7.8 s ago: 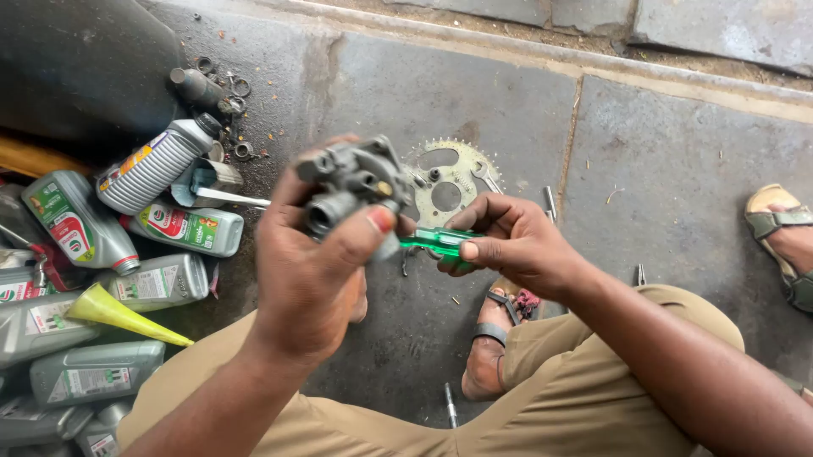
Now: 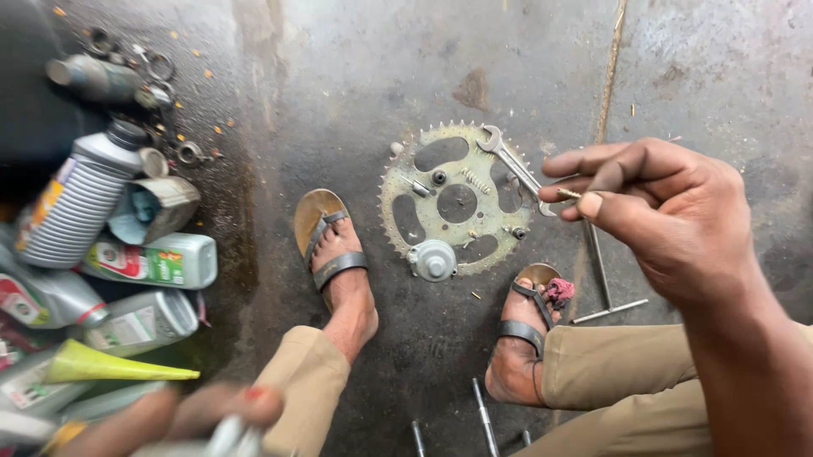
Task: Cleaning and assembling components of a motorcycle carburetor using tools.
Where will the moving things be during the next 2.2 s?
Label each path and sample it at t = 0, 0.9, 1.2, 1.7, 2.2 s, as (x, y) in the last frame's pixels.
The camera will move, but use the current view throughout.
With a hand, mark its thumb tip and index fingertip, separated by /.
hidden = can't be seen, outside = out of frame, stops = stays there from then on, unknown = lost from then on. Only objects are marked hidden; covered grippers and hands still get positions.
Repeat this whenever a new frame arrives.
grey metal carburetor body: (229, 442) (346, 353) (341, 343) (321, 342) (272, 386)
green-handled screwdriver with yellow shaft: hidden (363, 450) (353, 432) (343, 423) outside
small brass screw with spring: (570, 194) (521, 231) (515, 258) (504, 268) (593, 227)
left hand: outside/(225, 394) (371, 422)/(352, 285) (361, 404)/(332, 282) (339, 388)/(309, 278) (296, 433)/(261, 303)
right hand: (586, 199)/(589, 198) (545, 211)/(520, 206) (535, 237)/(511, 233) (527, 251)/(496, 245) (621, 217)/(578, 226)

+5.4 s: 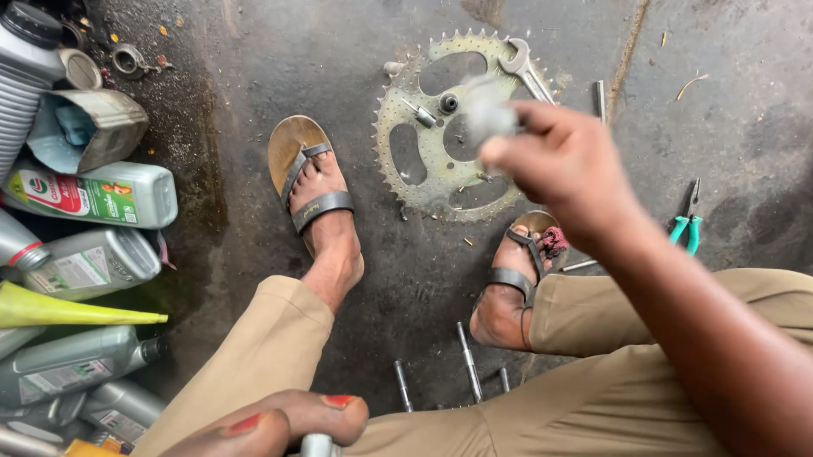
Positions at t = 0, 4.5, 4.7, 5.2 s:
grey metal carburetor body: (318, 447) (143, 322) (163, 331) (205, 352)
green-handled screwdriver with yellow shaft: (89, 449) (263, 396) (237, 389) (165, 372)
small brass screw with spring: hidden (561, 62) (602, 29) hidden
round silver metal cap: (489, 118) (417, 177) stops
left hand: (273, 414)/(332, 432) outside/(128, 231) unknown
right hand: (494, 143)/(492, 134) (592, 45)/(561, 34) outside/(601, 21) outside/(805, 102)

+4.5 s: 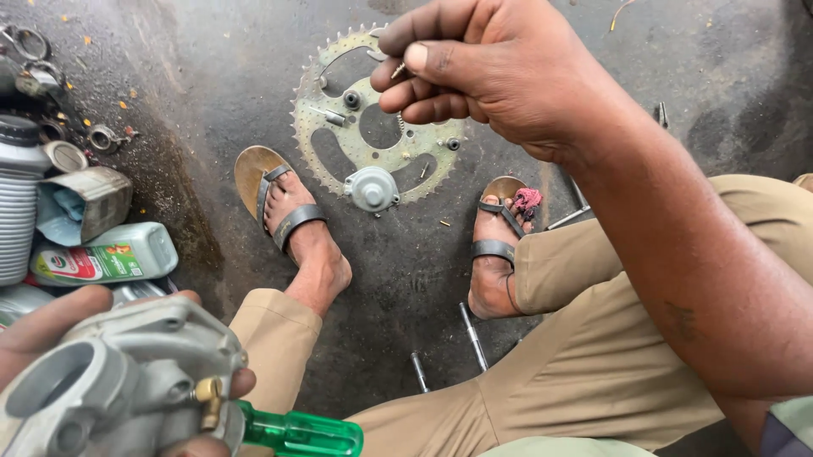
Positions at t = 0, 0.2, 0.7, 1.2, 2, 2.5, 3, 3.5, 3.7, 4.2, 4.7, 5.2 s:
grey metal carburetor body: (127, 381) (143, 385) (178, 396) (214, 406) (244, 356) (264, 361) (266, 356) (266, 348) (268, 346) (281, 344) (290, 340) (258, 337)
green-handled screwdriver with yellow shaft: (248, 425) (219, 423) (142, 418) (40, 411) (279, 439) outside outside outside outside (300, 456) (306, 455) (110, 358)
small brass screw with spring: (399, 70) (416, 34) hidden hidden (484, 20) (320, 352) (325, 315) (296, 317) hidden hidden hidden hidden
right hand: (415, 48)/(390, 47) outside/(414, 26) outside/(623, 36) outside outside (355, 341)/(328, 338) (360, 300)/(327, 288) (355, 328)/(313, 308) (363, 326)/(322, 327) (337, 327)/(342, 308) (353, 311)/(349, 297) (317, 335)/(340, 317)

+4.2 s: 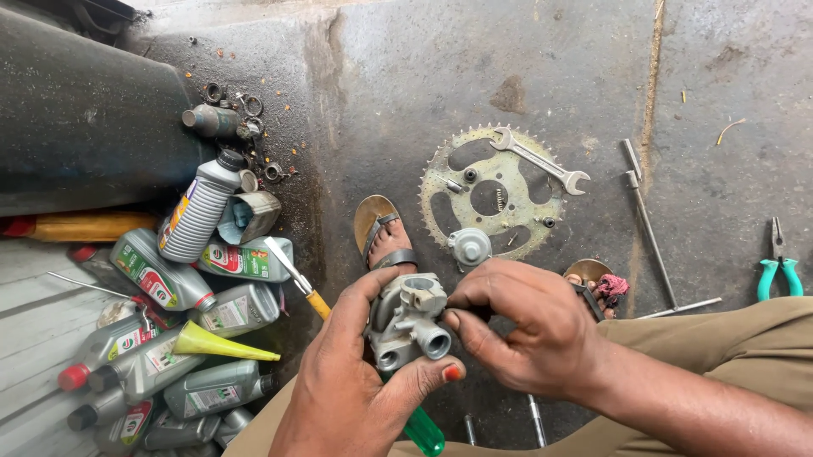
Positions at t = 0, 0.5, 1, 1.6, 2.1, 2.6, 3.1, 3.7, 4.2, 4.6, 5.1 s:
grey metal carburetor body: (409, 320) (412, 322) (371, 327) (366, 335) (380, 340) (285, 336) (323, 333) (258, 396) outside outside (635, 302)
green-handled screwdriver with yellow shaft: (404, 410) (404, 415) (280, 304) (273, 307) (285, 311) (337, 392) (412, 310) (669, 136) outside outside outside
left hand: (455, 365)/(398, 272) (448, 370)/(399, 279) (397, 374)/(363, 285) (388, 380)/(358, 290) (398, 391)/(361, 290) (268, 288)/(299, 307) (292, 293)/(345, 289) outside/(245, 319) outside outside (617, 290)/(632, 271)
right hand: (453, 319)/(462, 304) (468, 311)/(468, 298) (440, 318)/(462, 308) (448, 329)/(457, 306) (453, 335)/(466, 311) (438, 323)/(419, 296) (441, 331)/(404, 297) (633, 157)/(685, 112) outside outside unknown

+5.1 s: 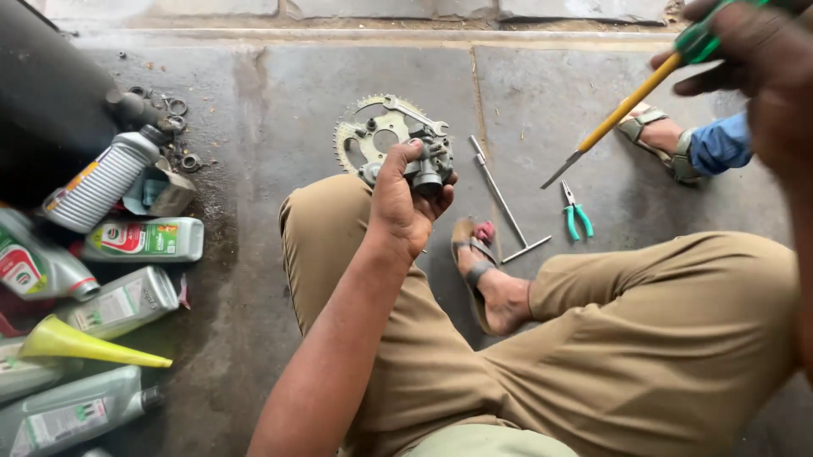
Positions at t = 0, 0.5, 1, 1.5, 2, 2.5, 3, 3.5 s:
grey metal carburetor body: (428, 161) (360, 188) (341, 195) (319, 190) (376, 224) (399, 215) stops
green-handled screwdriver with yellow shaft: (673, 61) (540, 129) (536, 149) (497, 130) (499, 173) (497, 183) (483, 173) (468, 173)
left hand: (413, 143)/(424, 146) (330, 172)/(361, 178) (316, 175)/(337, 180) (290, 177)/(308, 174) (366, 205)/(373, 203) (388, 188)/(397, 197) stops
right hand: (657, 65)/(709, 8) (575, 113)/(659, 80) (561, 145)/(619, 118) (512, 119)/(558, 90) (520, 175)/(582, 147) (516, 174)/(582, 148) (500, 169)/(566, 141) (481, 172)/(544, 139)

